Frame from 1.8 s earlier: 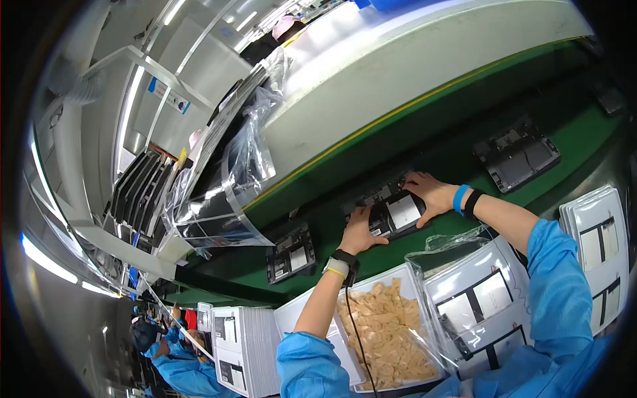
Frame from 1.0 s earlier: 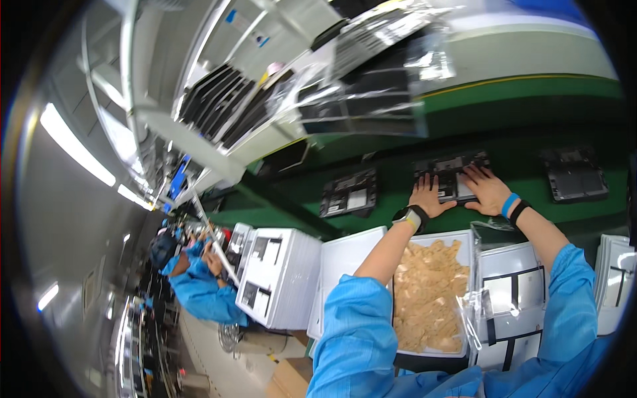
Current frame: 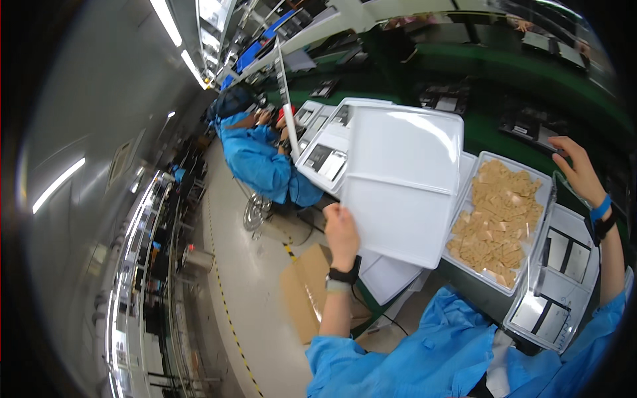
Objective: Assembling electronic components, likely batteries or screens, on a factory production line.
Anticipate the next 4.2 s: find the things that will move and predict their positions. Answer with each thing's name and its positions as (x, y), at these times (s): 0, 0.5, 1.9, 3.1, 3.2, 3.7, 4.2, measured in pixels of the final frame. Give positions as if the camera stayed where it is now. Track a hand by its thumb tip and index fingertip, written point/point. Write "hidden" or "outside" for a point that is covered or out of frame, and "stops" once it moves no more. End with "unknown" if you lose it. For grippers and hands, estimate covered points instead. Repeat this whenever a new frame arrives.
black battery with white label: hidden (408, 217) (411, 214) (499, 216) (494, 215) (490, 212) (492, 203)
white plastic tray: (400, 184) (354, 258) (384, 265) stops
left hand: (343, 209)/(338, 208) (333, 296)/(335, 300) (409, 226)/(398, 197) (493, 212)/(488, 191) (489, 206)/(484, 188) (494, 216)/(492, 190) (500, 230)/(479, 182)
right hand: (558, 159)/(553, 143) (546, 179)/(538, 161) (417, 221)/(420, 207) (504, 218)/(505, 208) (504, 217)/(503, 208) (494, 215)/(494, 206) (495, 218)/(496, 209)

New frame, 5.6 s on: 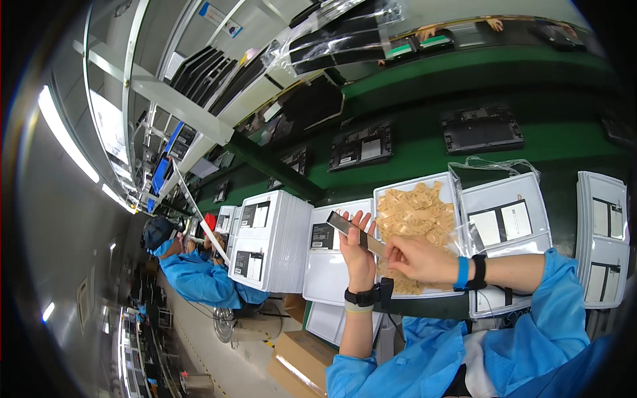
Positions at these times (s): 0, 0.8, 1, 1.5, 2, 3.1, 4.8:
black battery with white label: (356, 234) (309, 239) (288, 193) (492, 111) (487, 120) (456, 140) (411, 146)
black battery with white label: (326, 237) (326, 237) (326, 237) (326, 237) (326, 237) (326, 237) (337, 221)
left hand: (351, 227)/(347, 213) (288, 229)/(290, 211) (306, 215)/(273, 173) (478, 123)/(457, 93) (468, 145)/(461, 129) (440, 166)/(434, 127) (334, 228)/(324, 217)
right hand: (390, 266)/(392, 255) (405, 233)/(405, 234) (414, 220)/(414, 218) (518, 115)/(519, 98) (507, 118)/(507, 104) (475, 158)/(469, 121) (426, 180)/(416, 160)

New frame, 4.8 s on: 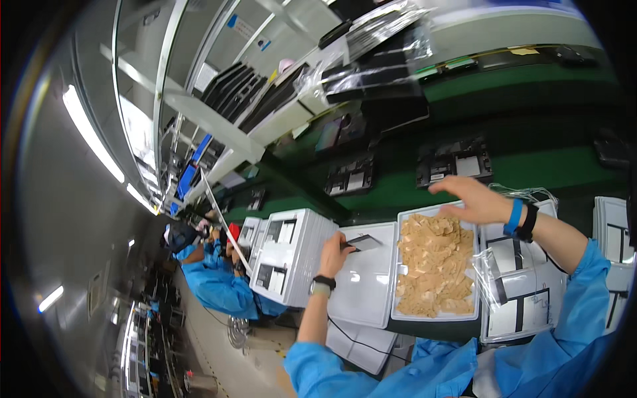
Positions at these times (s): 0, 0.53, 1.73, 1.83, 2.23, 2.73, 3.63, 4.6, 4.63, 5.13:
black battery with white label: (360, 243) (411, 247) (405, 251) (387, 250) (396, 236) (351, 229) (506, 125) (555, 149) (551, 148) (533, 159)
black tablet chassis: (612, 149) (612, 149) (612, 149) (612, 149) (612, 149) (612, 149) (544, 154) (529, 159) (528, 159) (510, 155)
left hand: (357, 249)/(348, 238) (406, 245)/(402, 237) (401, 242)/(411, 229) (377, 243)/(399, 227) (391, 234)/(403, 221) (332, 222)/(357, 206) (511, 150)/(494, 108) (536, 157)/(539, 142) (535, 156)/(538, 140) (522, 177)/(516, 135)
right hand: (446, 208)/(437, 188) (436, 216)/(434, 212) (414, 261)/(415, 250) (426, 254)/(425, 247) (411, 277)/(413, 265) (450, 235)/(448, 231) (566, 163)/(576, 154) (571, 153)/(572, 131) (566, 152)/(567, 130) (548, 159)/(548, 138)

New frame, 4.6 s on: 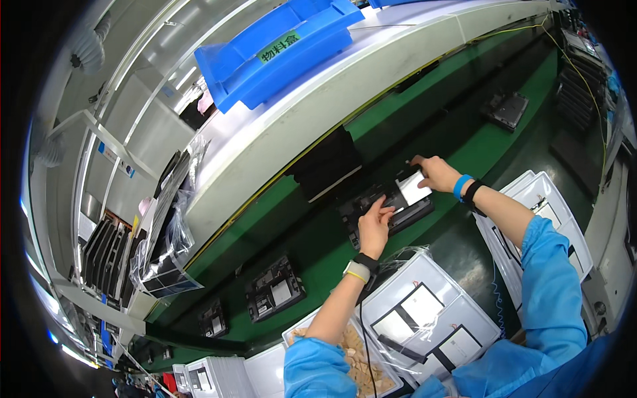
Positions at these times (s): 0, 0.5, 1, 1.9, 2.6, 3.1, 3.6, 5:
black battery with white label: (403, 193) (388, 213) (385, 218) (308, 285) stops
white plastic tray: (267, 376) (267, 376) (267, 376) (267, 376) (284, 392) outside outside outside
black tablet chassis: (386, 211) (369, 214) stops
left hand: (387, 214)/(384, 196) (383, 239)/(360, 204) (379, 245)/(360, 207) (326, 272)/(316, 253) (282, 389)/(281, 388) outside outside outside
right hand: (421, 186)/(413, 164) (404, 205)/(395, 185) (413, 225)/(391, 192) (390, 238)/(377, 214) (362, 229)/(359, 221) (367, 250)/(355, 241) (366, 277)/(349, 270) (352, 376)/(347, 372)

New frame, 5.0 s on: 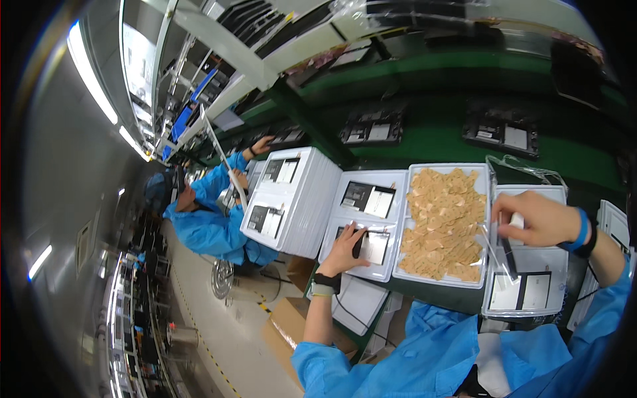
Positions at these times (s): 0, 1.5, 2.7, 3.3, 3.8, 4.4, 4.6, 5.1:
black battery with white label: (362, 245) (436, 224) (384, 219) (332, 219) (305, 155) (508, 107) (553, 115) (601, 151)
black tablet chassis: (626, 167) (626, 167) (626, 167) (626, 167) (615, 166) (583, 151) (576, 146) (565, 142)
left hand: (367, 266)/(363, 234) (432, 217)/(424, 205) (365, 212)/(381, 189) (310, 216)/(328, 195) (315, 180)/(300, 142) (506, 134)/(512, 82) (547, 132)/(554, 91) (566, 163)/(563, 135)
right hand: (505, 229)/(499, 223) (450, 219)/(451, 206) (455, 219)/(458, 209) (446, 218)/(445, 214) (618, 155)/(618, 153) (606, 177)/(613, 161) (594, 152)/(601, 136) (611, 160)/(618, 149)

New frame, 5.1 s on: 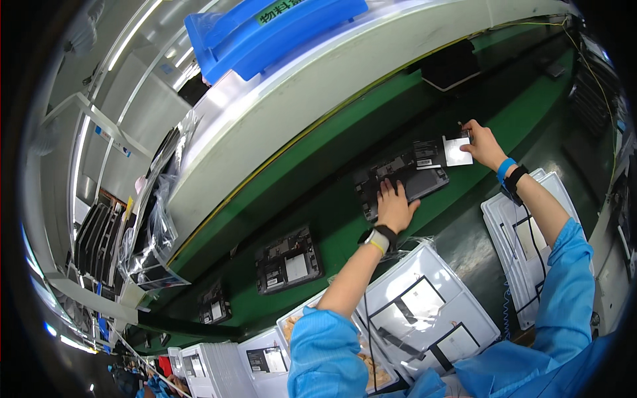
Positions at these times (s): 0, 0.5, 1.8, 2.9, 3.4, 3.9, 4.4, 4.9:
black battery with white label: (443, 152) (421, 156) (389, 198) (374, 211) (355, 266) stops
black tablet chassis: (401, 182) (392, 190) (363, 202) stops
clear film with black strips: (400, 344) (400, 344) (400, 344) (400, 344) (402, 341) (410, 334) (418, 344) (368, 324)
left hand: (413, 202)/(393, 179) (405, 201)/(398, 179) (379, 229)/(358, 190) (372, 231)/(345, 203) outside/(393, 379) (385, 357)/(377, 335) (380, 351)/(381, 342) (362, 341)/(364, 338)
right hand: (460, 148)/(462, 128) (448, 149)/(444, 132) (418, 210)/(397, 174) (395, 222)/(384, 193) (468, 301)/(477, 286) (483, 310)/(488, 304) (471, 330)/(467, 315) (446, 367)/(464, 362)

